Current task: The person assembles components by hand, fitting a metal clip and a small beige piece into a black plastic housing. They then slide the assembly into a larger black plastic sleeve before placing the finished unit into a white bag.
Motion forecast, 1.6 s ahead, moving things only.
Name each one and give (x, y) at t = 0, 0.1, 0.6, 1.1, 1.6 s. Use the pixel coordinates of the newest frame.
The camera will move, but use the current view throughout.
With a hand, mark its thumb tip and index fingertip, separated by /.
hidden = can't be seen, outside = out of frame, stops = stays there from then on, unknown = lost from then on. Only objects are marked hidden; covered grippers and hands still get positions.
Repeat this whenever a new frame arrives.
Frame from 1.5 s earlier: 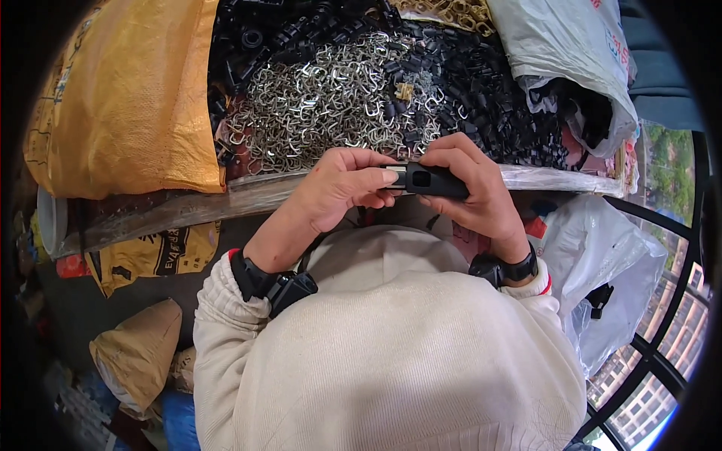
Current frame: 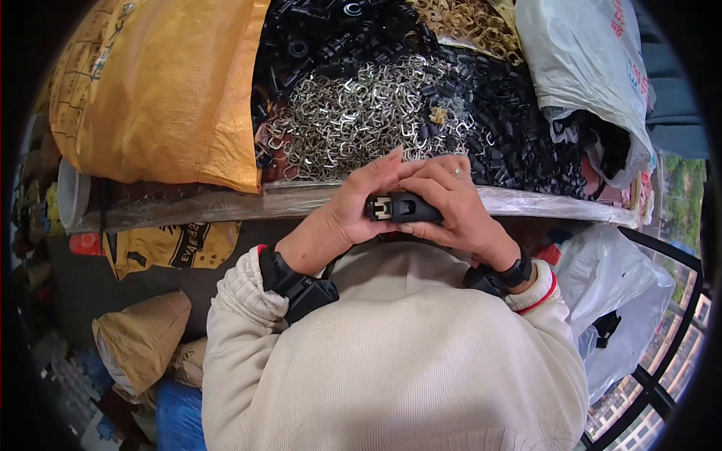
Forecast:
black plastic sleeve: (413, 209) (409, 209) (402, 213) (408, 202) (496, 197)
left hand: (394, 145)/(437, 171) (392, 145)/(435, 168) (405, 141)/(428, 162) (416, 137)/(441, 159) (411, 148)/(431, 165)
right hand: (407, 228)/(406, 190) (405, 226)/(404, 189) (390, 226)/(395, 187) (400, 231)/(399, 185) (492, 212)/(503, 188)

